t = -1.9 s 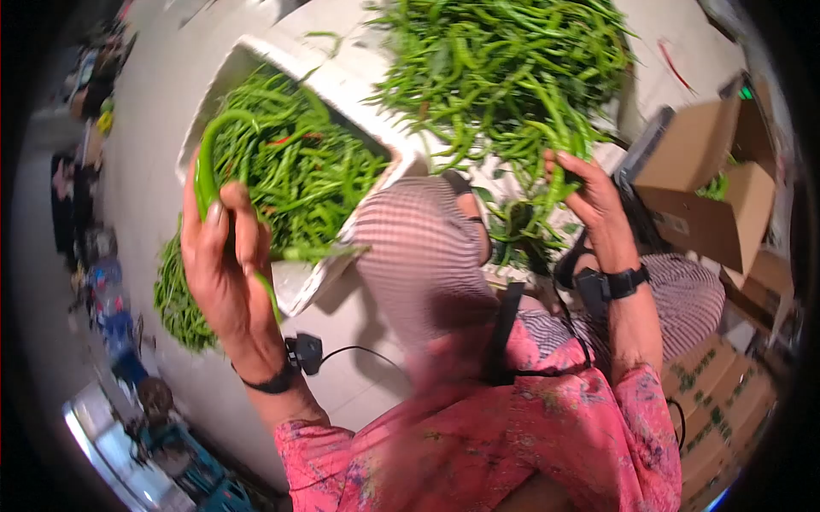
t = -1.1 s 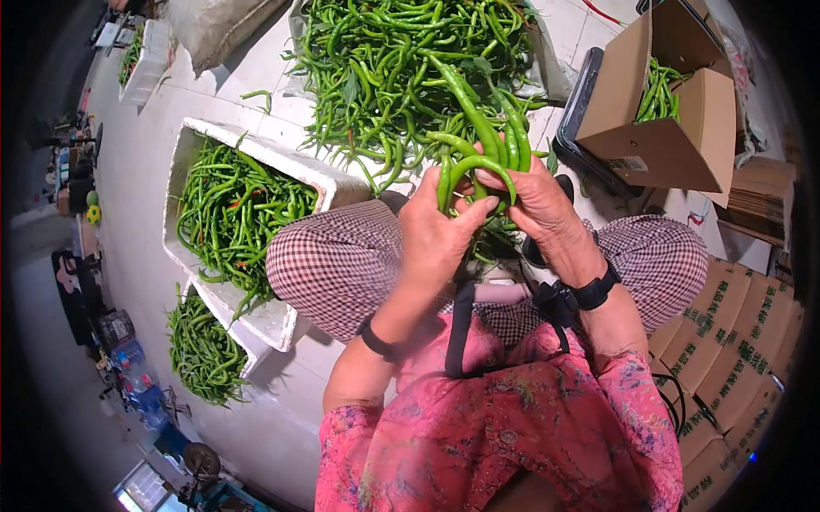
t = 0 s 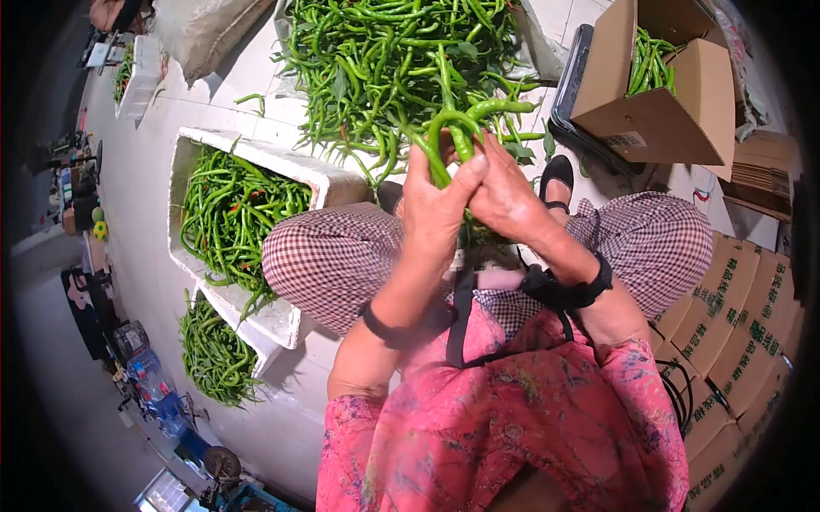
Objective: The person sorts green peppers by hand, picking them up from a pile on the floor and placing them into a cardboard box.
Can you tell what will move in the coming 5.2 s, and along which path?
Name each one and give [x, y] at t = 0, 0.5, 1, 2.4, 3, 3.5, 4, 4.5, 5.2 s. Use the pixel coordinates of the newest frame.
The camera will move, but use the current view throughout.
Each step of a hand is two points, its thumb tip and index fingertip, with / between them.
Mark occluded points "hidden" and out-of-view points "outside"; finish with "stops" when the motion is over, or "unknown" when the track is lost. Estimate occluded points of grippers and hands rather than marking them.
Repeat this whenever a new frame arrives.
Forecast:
bunch of green peppers: [439, 141] [428, 158] [430, 165] [444, 159] [460, 177] [453, 172] [456, 172] [447, 166] [435, 162]
bunch of green peppers: [464, 122] [465, 159] [480, 150] [481, 156] [516, 156] [545, 147] [509, 158] stops
left hand: [479, 160]/[454, 134] [446, 159]/[449, 144] [453, 154]/[454, 147] [463, 158]/[476, 142] [471, 159]/[483, 146] [440, 146]/[462, 137] [450, 146]/[457, 135] [444, 143]/[452, 141] [463, 148]/[459, 148]
right hand: [459, 177]/[457, 131] [463, 165]/[446, 151] [485, 141]/[468, 136] [467, 157]/[457, 149] [509, 132]/[492, 134] [543, 122]/[524, 120] [489, 180]/[484, 167] [495, 175]/[487, 170] [496, 172]/[479, 164]

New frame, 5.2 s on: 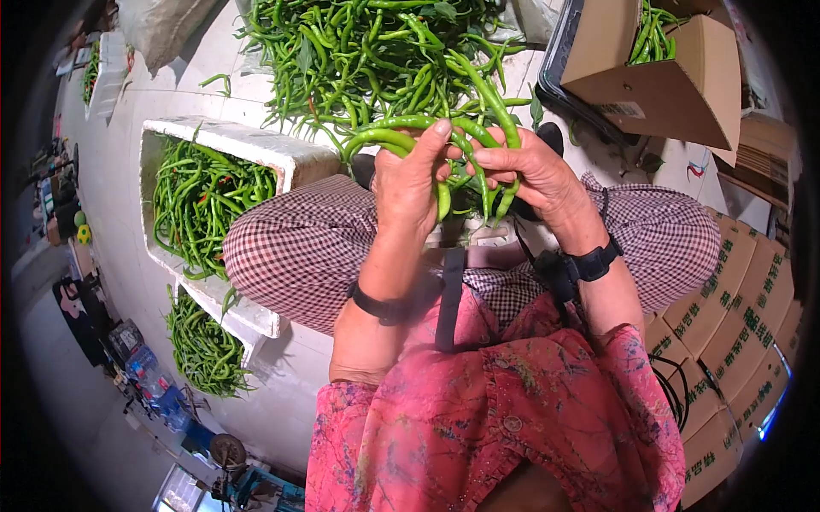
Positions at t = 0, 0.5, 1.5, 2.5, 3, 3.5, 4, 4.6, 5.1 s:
bunch of green peppers: [407, 141] [392, 115] [149, 159] hidden hidden hidden hidden hidden hidden
bunch of green peppers: [502, 134] [501, 110] [522, 124] [549, 137] [531, 126] [501, 98] [490, 109] [495, 117] [495, 109]
left hand: [441, 123]/[437, 122] [443, 115]/[430, 102] [147, 192]/[139, 177] [514, 182]/[492, 150] [481, 194]/[473, 178] [520, 145]/[503, 117] [468, 119]/[491, 100] [476, 116]/[484, 103] [480, 122]/[465, 88]
right hand: [482, 152]/[461, 141] [471, 138]/[468, 128] [525, 99]/[506, 88] [573, 107]/[548, 86] [534, 116]/[496, 84] [508, 103]/[474, 88] [522, 99]/[484, 85] [519, 87]/[506, 94] [477, 104]/[462, 104]

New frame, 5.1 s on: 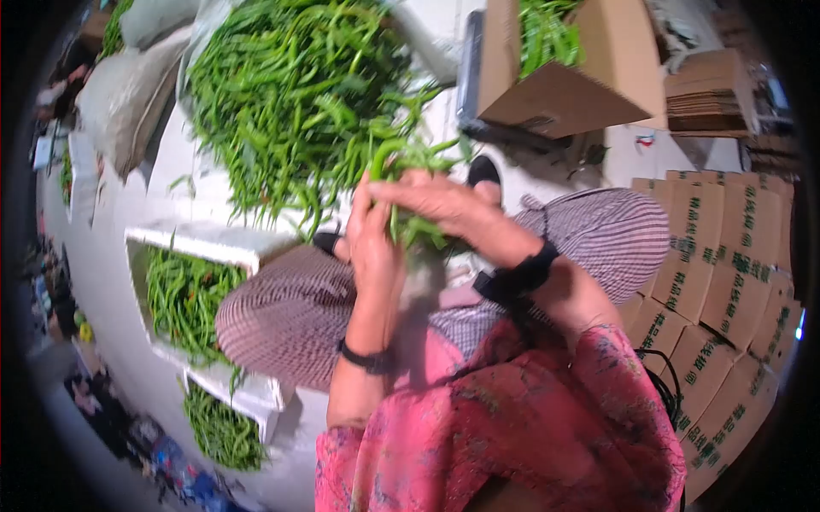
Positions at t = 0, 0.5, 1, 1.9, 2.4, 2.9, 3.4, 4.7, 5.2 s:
bunch of green peppers: [404, 179] outside [547, 41] hidden hidden hidden hidden hidden hidden
bunch of green peppers: hidden hidden hidden hidden hidden hidden hidden [390, 155] [361, 168]
bunch of green peppers: hidden hidden hidden hidden hidden [416, 118] [419, 109] [446, 119] [440, 134]
left hand: [388, 200]/[372, 169] [346, 259]/[347, 202] [252, 233]/[257, 220] [363, 178]/[347, 143] [368, 176]/[355, 146] [340, 162]/[344, 136] [345, 202]/[348, 193] [378, 177]/[377, 153] [371, 184]/[366, 172]
right hand: [374, 191]/[370, 187] outside [597, 77]/[610, 91] [427, 165]/[425, 147] [402, 157]/[411, 145] [419, 126]/[424, 126] [415, 124]/[419, 127] [442, 139]/[446, 148] [430, 163]/[440, 153]

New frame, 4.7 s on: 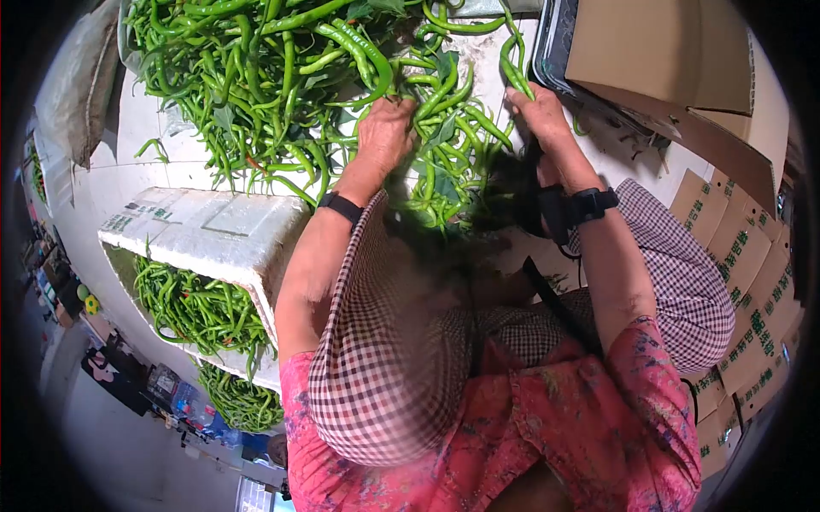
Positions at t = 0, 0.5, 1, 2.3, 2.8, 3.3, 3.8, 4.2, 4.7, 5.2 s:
bunch of green peppers: [429, 105] [392, 133] [366, 146] [362, 154] [405, 118] [416, 124] [450, 118] [457, 144] [453, 186] hidden
bunch of green peppers: [515, 67] [500, 82] [523, 81] [518, 100] [510, 92] [548, 91] [527, 93] [521, 79] [621, 23] hidden
left hand: [410, 135]/[411, 101] [407, 160]/[399, 139] [377, 178]/[370, 168] [384, 182]/[382, 169] [417, 147]/[404, 126] [425, 166]/[426, 145] [442, 161]/[440, 135] [463, 176]/[470, 158] [481, 282]/[479, 192] unknown
right hand: [507, 95]/[509, 105] [485, 123]/[497, 106] [516, 102]/[511, 106] [519, 125]/[517, 122] [498, 123]/[498, 115] [537, 108]/[538, 105] [515, 110]/[513, 114] [526, 106]/[532, 93] [655, 94]/[646, 44] unknown

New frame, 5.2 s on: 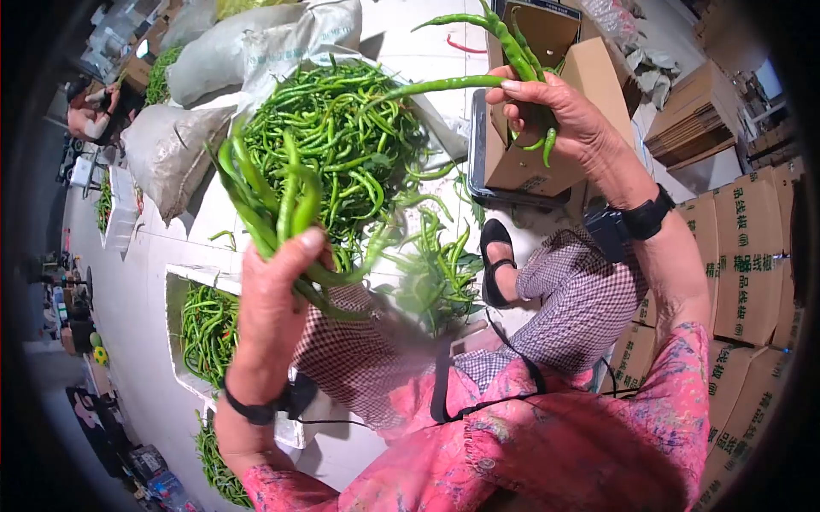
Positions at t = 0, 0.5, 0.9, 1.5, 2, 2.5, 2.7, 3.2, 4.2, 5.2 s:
bunch of green peppers: [284, 218] [333, 211] [340, 210] [377, 239] [386, 222] [393, 226] [397, 224] [384, 218] [403, 222] [414, 224]
bunch of green peppers: [523, 70] [357, 200] [447, 54] [448, 235] [447, 214] [460, 240] [478, 233] [473, 224] [475, 220] [472, 231]
left hand: [314, 233]/[314, 219] [343, 211]/[347, 189] [361, 210]/[352, 191] [405, 250]/[402, 228] [420, 229]/[413, 216] [419, 241]/[412, 234] [424, 241]/[420, 233] [409, 232]/[402, 216] [436, 235]/[430, 226] [447, 238]/[441, 228]
right hand: [512, 83]/[497, 74] [387, 211]/[370, 194] [453, 82]/[449, 58] [459, 222]/[425, 226] [453, 212]/[430, 200] [461, 250]/[450, 247] [478, 227]/[456, 225] [482, 230]/[452, 223] [470, 220]/[460, 214] [472, 248]/[457, 237]

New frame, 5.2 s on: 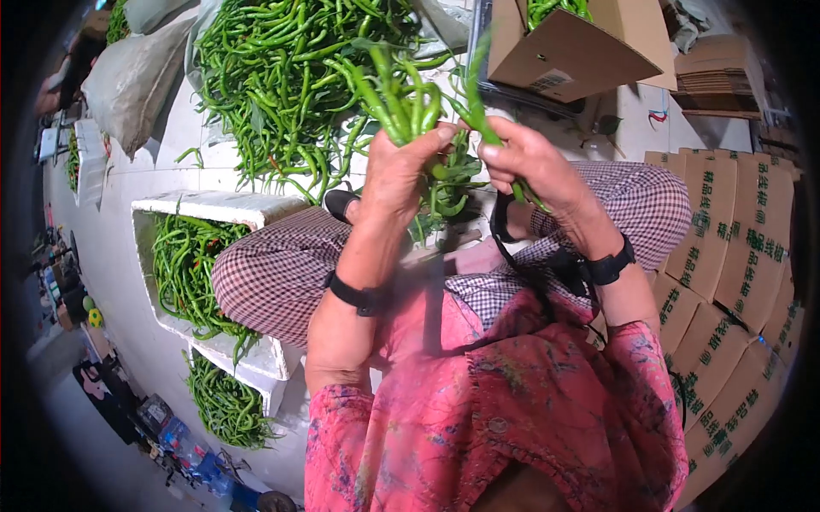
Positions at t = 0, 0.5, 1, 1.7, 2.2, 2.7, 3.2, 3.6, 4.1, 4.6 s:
bunch of green peppers: [404, 113] [391, 110] [392, 88] [403, 112] [382, 99] [376, 85] [441, 107] [426, 125] [421, 124] [423, 132]
bunch of green peppers: [484, 125] [597, 74] outside hidden hidden hidden hidden hidden hidden hidden
thick curved green pepper: hidden [441, 156] [447, 141] [452, 160] [522, 89] [603, 39] hidden hidden hidden hidden
slender green pepper: hidden hidden hidden hidden [391, 69] [395, 59] [482, 82] [483, 89] [503, 127] hidden
left hand: [449, 132]/[441, 119] [420, 117]/[415, 104] [417, 104]/[422, 86] [414, 121]/[434, 105] [408, 110]/[415, 88] [409, 104]/[409, 84] [488, 149]/[480, 117] [452, 132]/[465, 125] [436, 126]/[443, 123] [452, 129]/[468, 129]
right hand: [485, 148]/[462, 132] [601, 58]/[558, 34] [621, 7]/outside [472, 177]/[468, 141] [541, 97]/[511, 93] [622, 56]/[587, 38] [500, 91]/[479, 93] [483, 100]/[460, 109] [493, 145]/[485, 146] [515, 94]/[497, 106]

